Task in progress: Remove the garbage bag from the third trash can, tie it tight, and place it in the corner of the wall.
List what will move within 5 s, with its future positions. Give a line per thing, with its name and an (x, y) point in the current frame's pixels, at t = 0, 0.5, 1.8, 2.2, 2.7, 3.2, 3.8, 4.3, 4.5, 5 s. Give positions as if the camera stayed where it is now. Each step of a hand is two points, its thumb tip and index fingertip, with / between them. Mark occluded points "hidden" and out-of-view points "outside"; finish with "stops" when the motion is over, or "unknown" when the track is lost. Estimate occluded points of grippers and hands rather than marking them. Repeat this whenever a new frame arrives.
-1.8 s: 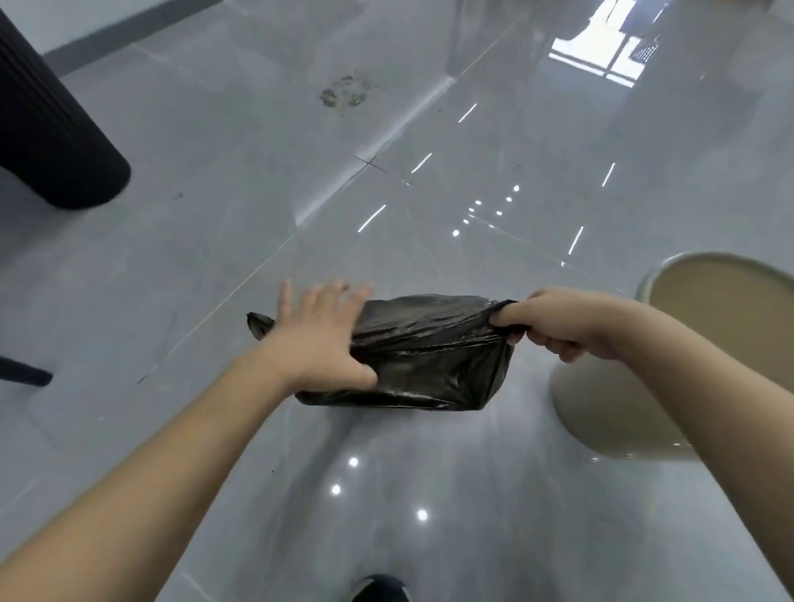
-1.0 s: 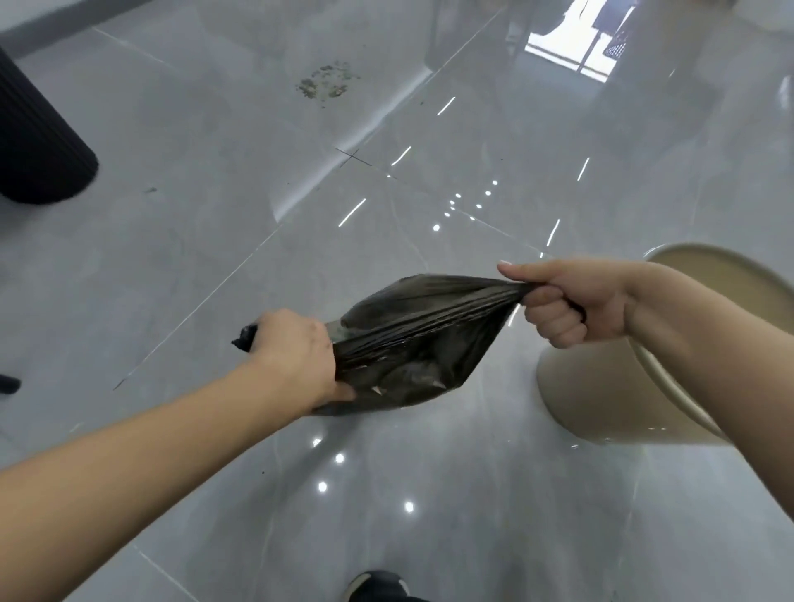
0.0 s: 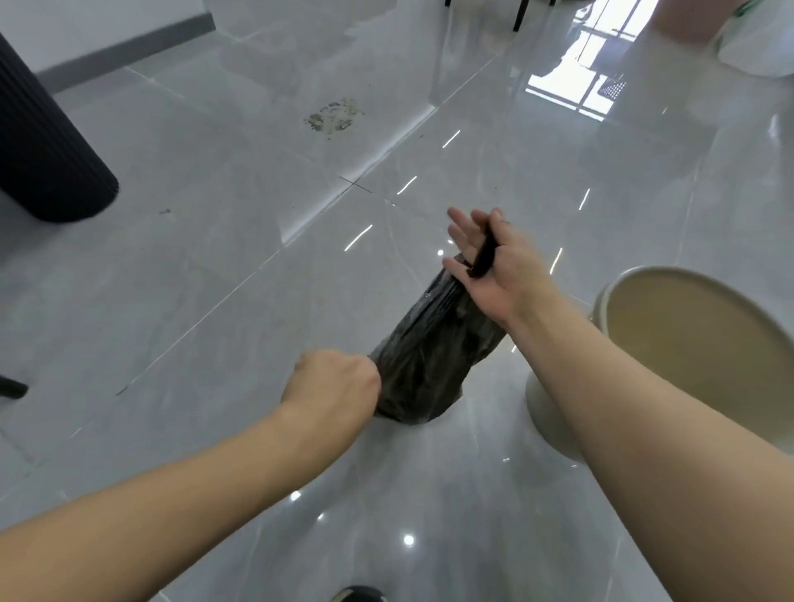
black garbage bag: (434, 348) (416, 351) (377, 359) (384, 389) (412, 350) (412, 388) (422, 383) (420, 384) (417, 374) (419, 375)
left hand: (333, 402)/(353, 401) (379, 392)/(346, 398) (387, 259)/(390, 278) (392, 265)/(391, 284) (396, 282)/(395, 306) (407, 347)/(411, 325) (413, 362)/(426, 335) (397, 335)/(390, 336) (396, 346)/(401, 320) (373, 341)/(378, 341)
right hand: (487, 212)/(472, 222) (422, 259)/(404, 252) (355, 330)/(355, 341) (389, 353)/(397, 357) (443, 317)/(455, 330) (438, 327)/(429, 332) (427, 342)/(434, 346) (420, 344)/(448, 355) (430, 336)/(458, 340) (457, 353)/(460, 328)

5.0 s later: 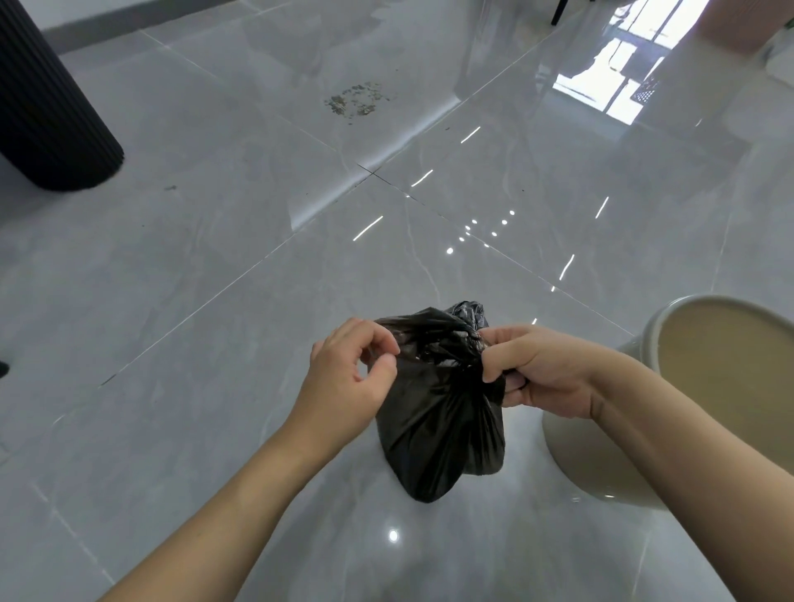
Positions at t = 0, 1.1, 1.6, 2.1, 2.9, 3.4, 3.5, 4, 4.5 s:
black garbage bag: (440, 403) (437, 394) (423, 411) (425, 378) (413, 429) (465, 419) (466, 423) (488, 443) (440, 397)
left hand: (389, 358)/(396, 360) (343, 351)/(345, 378) (361, 339)/(353, 354) (423, 384)/(405, 397) (405, 341)/(409, 357) (449, 345)/(458, 358) (453, 351)/(461, 363) (473, 424)/(454, 423) (406, 363)/(402, 370)
right hand: (486, 381)/(492, 352) (509, 334)/(515, 352) (466, 385)/(501, 408) (476, 340)/(458, 333) (443, 393)/(456, 407) (489, 364)/(475, 346) (487, 372)/(476, 368) (495, 400)/(516, 393) (451, 377)/(465, 395)

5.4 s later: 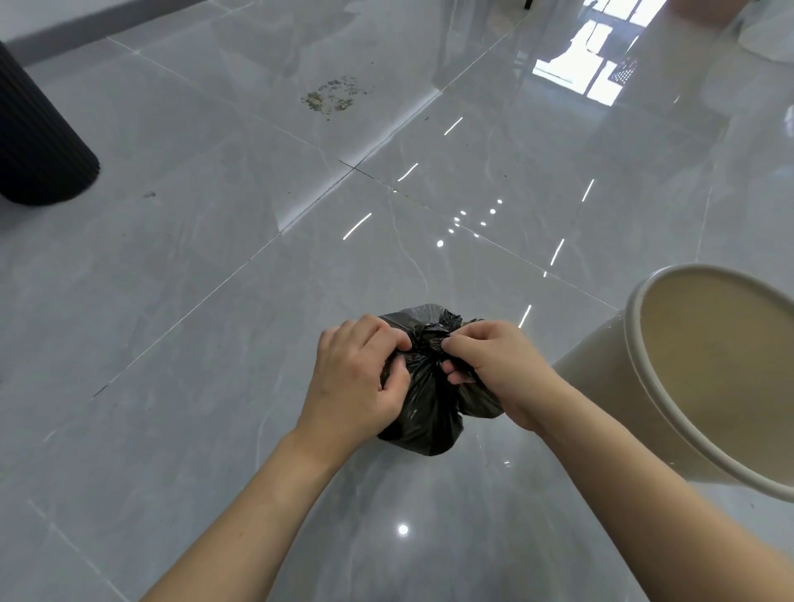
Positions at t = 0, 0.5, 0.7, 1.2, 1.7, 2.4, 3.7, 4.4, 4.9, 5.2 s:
black garbage bag: (428, 382) (419, 385) (423, 387) (427, 389) (419, 394) (410, 385) (393, 378) (448, 354) (447, 351) (394, 359)
left hand: (396, 358)/(403, 349) (375, 350)/(386, 346) (380, 348)/(391, 344) (386, 347)/(393, 339) (378, 346)/(385, 343) (364, 340)/(371, 350) (324, 342)/(342, 349) (400, 382)/(408, 342) (400, 373)/(402, 373) (348, 300)/(361, 305)
right hand: (444, 342)/(440, 353) (441, 339)/(439, 352) (437, 340)/(439, 335) (450, 351)/(421, 332) (431, 346)/(423, 335) (416, 348)/(411, 341) (443, 342)/(429, 346) (450, 362)/(450, 347) (451, 362)/(446, 365) (425, 273)/(421, 286)

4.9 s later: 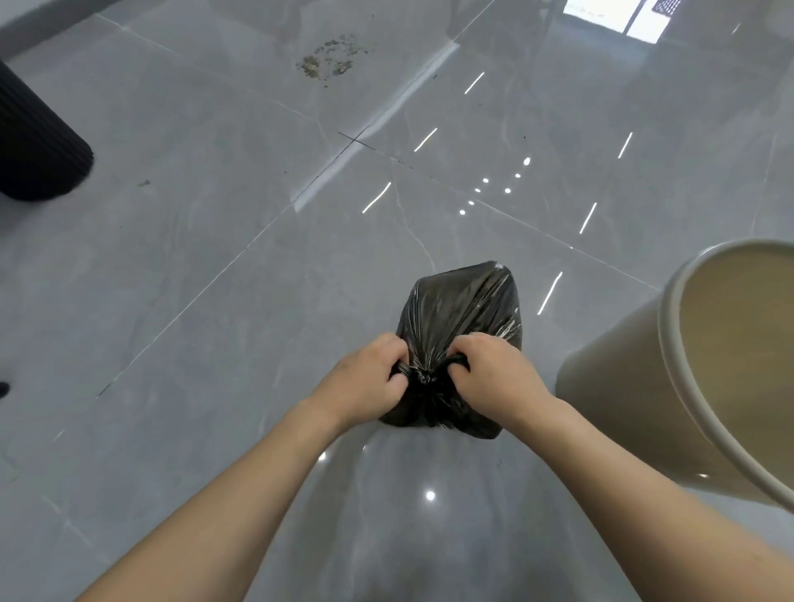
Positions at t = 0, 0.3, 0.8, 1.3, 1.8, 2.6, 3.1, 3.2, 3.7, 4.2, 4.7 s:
black garbage bag: (449, 348) (371, 375) hidden hidden hidden hidden hidden hidden hidden outside outside
left hand: (398, 372)/(400, 372) (317, 306)/(333, 312) unknown
right hand: (453, 360)/(449, 363) (407, 271)/(405, 285) unknown

